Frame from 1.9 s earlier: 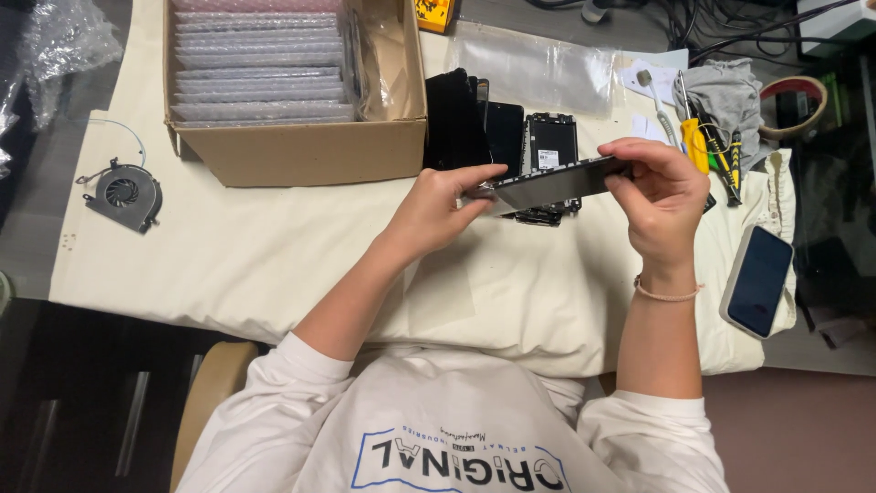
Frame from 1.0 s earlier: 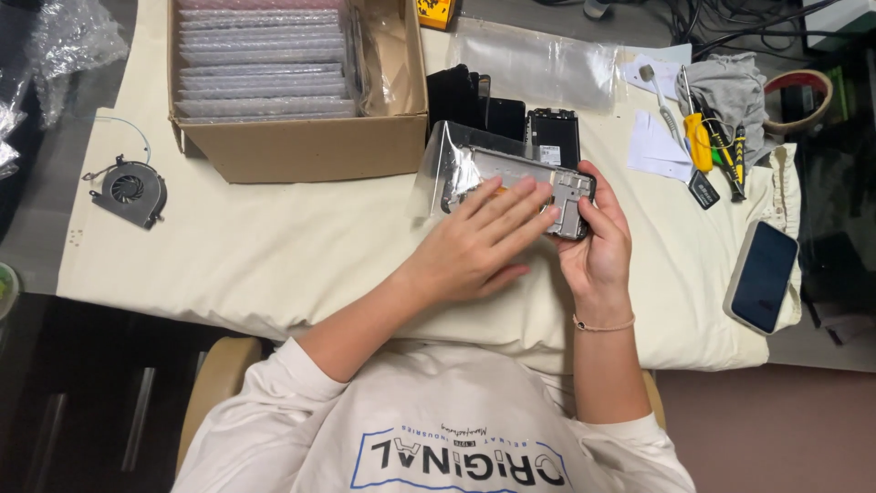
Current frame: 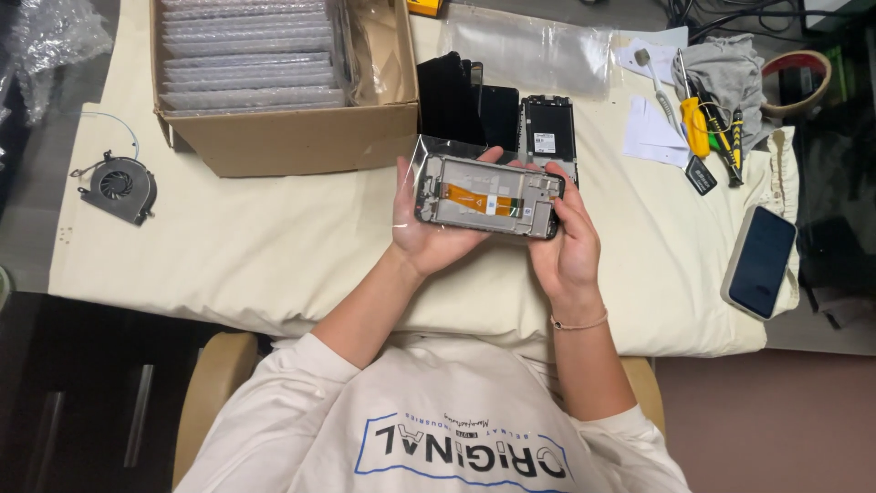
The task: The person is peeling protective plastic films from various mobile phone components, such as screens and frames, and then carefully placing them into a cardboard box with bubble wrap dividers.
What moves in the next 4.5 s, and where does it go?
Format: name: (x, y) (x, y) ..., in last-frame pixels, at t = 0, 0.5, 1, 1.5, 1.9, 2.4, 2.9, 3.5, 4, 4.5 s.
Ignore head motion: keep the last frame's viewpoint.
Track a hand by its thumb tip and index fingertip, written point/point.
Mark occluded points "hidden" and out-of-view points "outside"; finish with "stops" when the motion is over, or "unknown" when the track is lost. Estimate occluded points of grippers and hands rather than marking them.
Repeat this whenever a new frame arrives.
phone screen with orange flex cable: (490, 199) (459, 204) (486, 205) (473, 212) (476, 216) (508, 199) (491, 178) (486, 208) stops
clear plastic sleeve: (458, 185) (444, 189) (456, 194) (465, 206) (477, 212) (508, 199) (514, 171) (492, 194) (509, 179) (504, 174)
left hand: (398, 153)/(495, 147) (400, 156)/(486, 149) (378, 149)/(452, 150) (374, 157)/(463, 155) (393, 163)/(460, 172) (426, 177)/(441, 166) (413, 172)/(427, 164) (455, 283)/(457, 264) (493, 186)/(498, 179) (472, 169)/(490, 161)
right hand: (556, 200)/(553, 164) (534, 214)/(519, 199) (561, 212)/(548, 200) (544, 221)/(545, 193) (547, 203)/(546, 194) (585, 192)/(582, 191) (622, 129)/(618, 138) (519, 141)/(513, 151) (561, 191)/(577, 90) (553, 174)/(556, 152)

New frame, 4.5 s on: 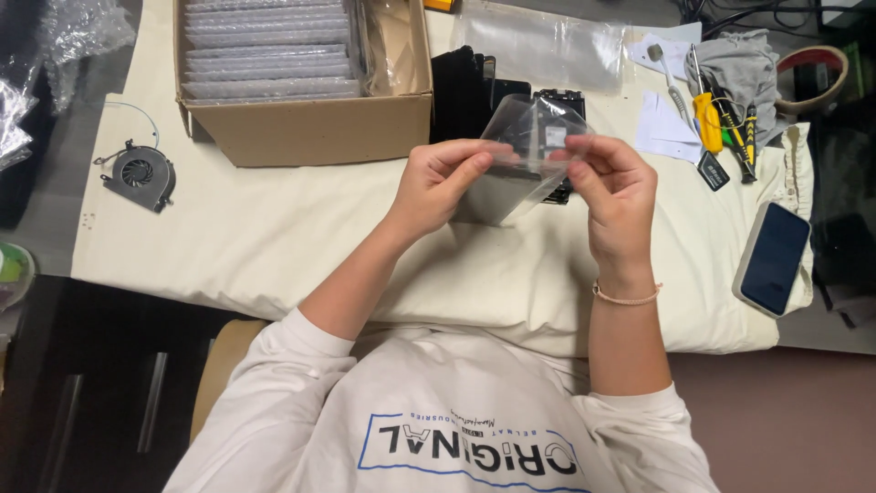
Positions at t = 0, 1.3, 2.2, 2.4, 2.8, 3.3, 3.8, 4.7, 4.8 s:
phone screen with orange flex cable: (506, 190) (502, 192) (499, 189) (500, 188) (501, 186) (512, 201) (546, 212) (562, 222) (563, 222)
clear plastic sleeve: (520, 162) (518, 164) (508, 172) (502, 184) (502, 186) (512, 200) (547, 211) (566, 221) (567, 221)
left hand: (489, 155)/(507, 148) (480, 174)/(472, 133) (480, 180)/(479, 154) (475, 178)/(476, 156) (474, 171)/(470, 163) (484, 217)/(484, 176) (480, 203)/(485, 197) (540, 216)/(553, 203) (540, 212)/(550, 206)
right hand: (569, 162)/(572, 141) (544, 168)/(543, 163) (537, 184)/(551, 153) (549, 172)/(552, 163) (553, 163)/(564, 133) (541, 186)/(538, 178) (611, 202)/(608, 203) (597, 215)/(595, 211) (592, 220)/(595, 203)

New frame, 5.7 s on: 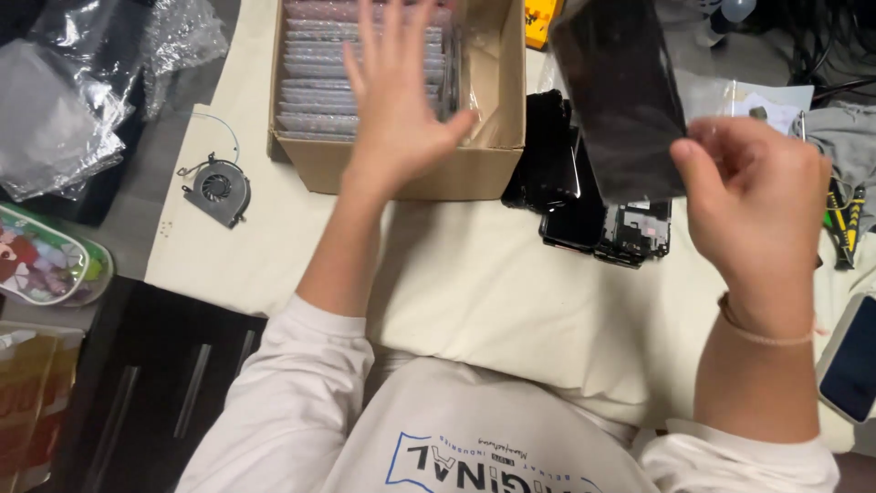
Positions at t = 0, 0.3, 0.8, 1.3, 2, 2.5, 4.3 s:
phone screen with orange flex cable: (623, 96) (541, 47) (476, 57) (466, 78) (461, 80) (462, 89) (462, 89)
clear plastic sleeve: (623, 96) (544, 54) (476, 57) (466, 78) (461, 82) (469, 97) (469, 97)
left hand: (475, 115)/(431, 0) (459, 103)/(438, 1) (440, 90)/outside (447, 71)/(441, 15) (453, 73)/(446, 32) (448, 64)/(447, 30) (652, 166)/(663, 156)
right hand: (684, 146)/(687, 146) (591, 73)/(628, 100) (511, 81)/(501, 78) (484, 114)/(481, 113) (469, 113)/(472, 133) (504, 100)/(524, 129) unknown

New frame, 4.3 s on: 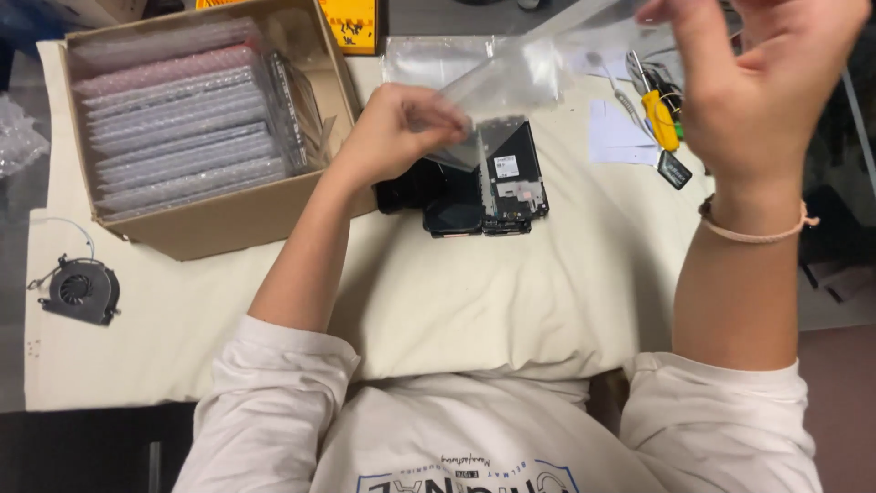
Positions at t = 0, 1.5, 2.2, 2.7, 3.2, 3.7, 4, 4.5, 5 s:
black and gray phone frame: (513, 170) (514, 162) (506, 234) (616, 261) (616, 271) (608, 233) (600, 231) (601, 234) (593, 244)
clear plastic sleeve: (527, 68) (455, 295) (455, 295) (433, 286) (435, 290) (437, 285) stops
left hand: (464, 135)/(468, 123) (367, 267)/(341, 248) (452, 248)/(463, 227) (525, 270)/(523, 252) (510, 267)/(519, 262) (516, 254)/(526, 259) (513, 255)/(523, 249) (509, 256)/(520, 240) (518, 238)/(525, 240)

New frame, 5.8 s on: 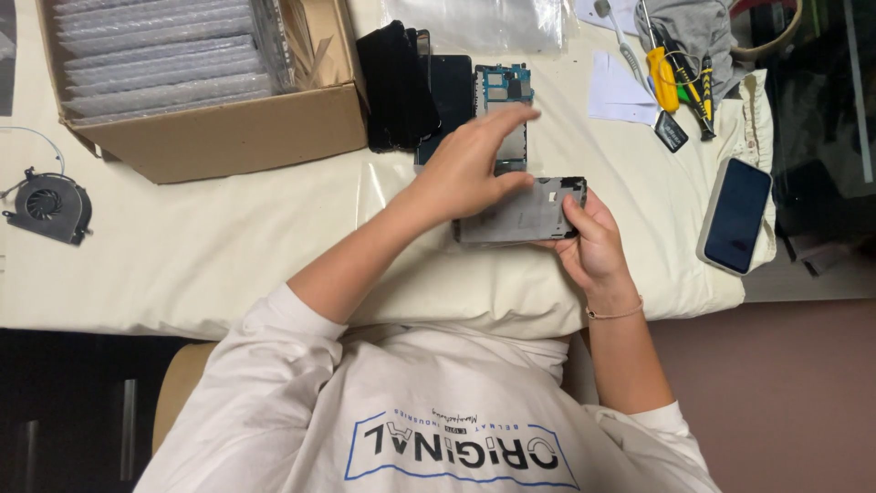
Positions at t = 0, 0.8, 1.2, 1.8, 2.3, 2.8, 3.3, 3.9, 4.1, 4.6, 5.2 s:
black and gray phone frame: (523, 211) (502, 197) (482, 202) (461, 212) (489, 205) (471, 216) (480, 212) (471, 215) (464, 217) (450, 219) (445, 174)
clear plastic sleeve: (424, 199) (402, 184) (433, 187) (449, 200) (459, 195) (467, 213) (491, 206) (486, 208) (485, 209) (484, 212) (480, 152)
left hand: (530, 188)/(537, 142) (372, 138)/(486, 167) (372, 144)/(485, 165) (378, 150)/(482, 168) (345, 158)/(440, 177) (334, 150)/(449, 182) (390, 186)/(434, 175) (384, 172)/(429, 168) (384, 170)/(430, 166) (390, 168)/(440, 163) (389, 178)/(401, 133)
right hand: (570, 193)/(554, 185) (565, 184)/(548, 169) (563, 192)/(539, 174) (531, 211)/(524, 190) (560, 206)/(560, 190) (542, 212)/(544, 186) (545, 206)/(542, 190) (542, 209)/(554, 201) (533, 212)/(560, 203) (515, 216)/(535, 192) (566, 185)/(520, 163)

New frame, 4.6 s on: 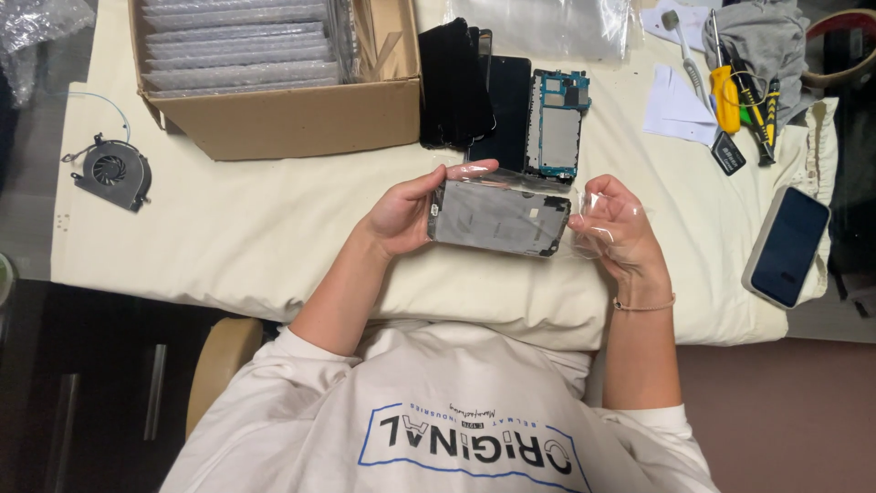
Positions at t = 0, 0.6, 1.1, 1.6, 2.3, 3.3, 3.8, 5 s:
black and gray phone frame: (498, 219) (500, 173) (504, 198) (509, 201) (551, 198) (496, 190) (454, 194) (376, 2)
clear plastic sleeve: (534, 215) (538, 154) (520, 152) (520, 152) (551, 193) (496, 184) (453, 188) (376, 2)
left hand: (446, 163)/(496, 162) (444, 173)/(460, 129) (478, 205)/(485, 162) (484, 179)/(485, 157) (544, 208)/(536, 192) (458, 143)/(476, 148) (425, 128)/(443, 129) (354, 20)/outside
right hand: (564, 222)/(586, 199) (624, 195)/(576, 169) (543, 193)/(547, 180) (563, 181)/(557, 181) (559, 199)/(548, 193) (554, 189)/(554, 169) (482, 186)/(475, 181) (391, 1)/outside

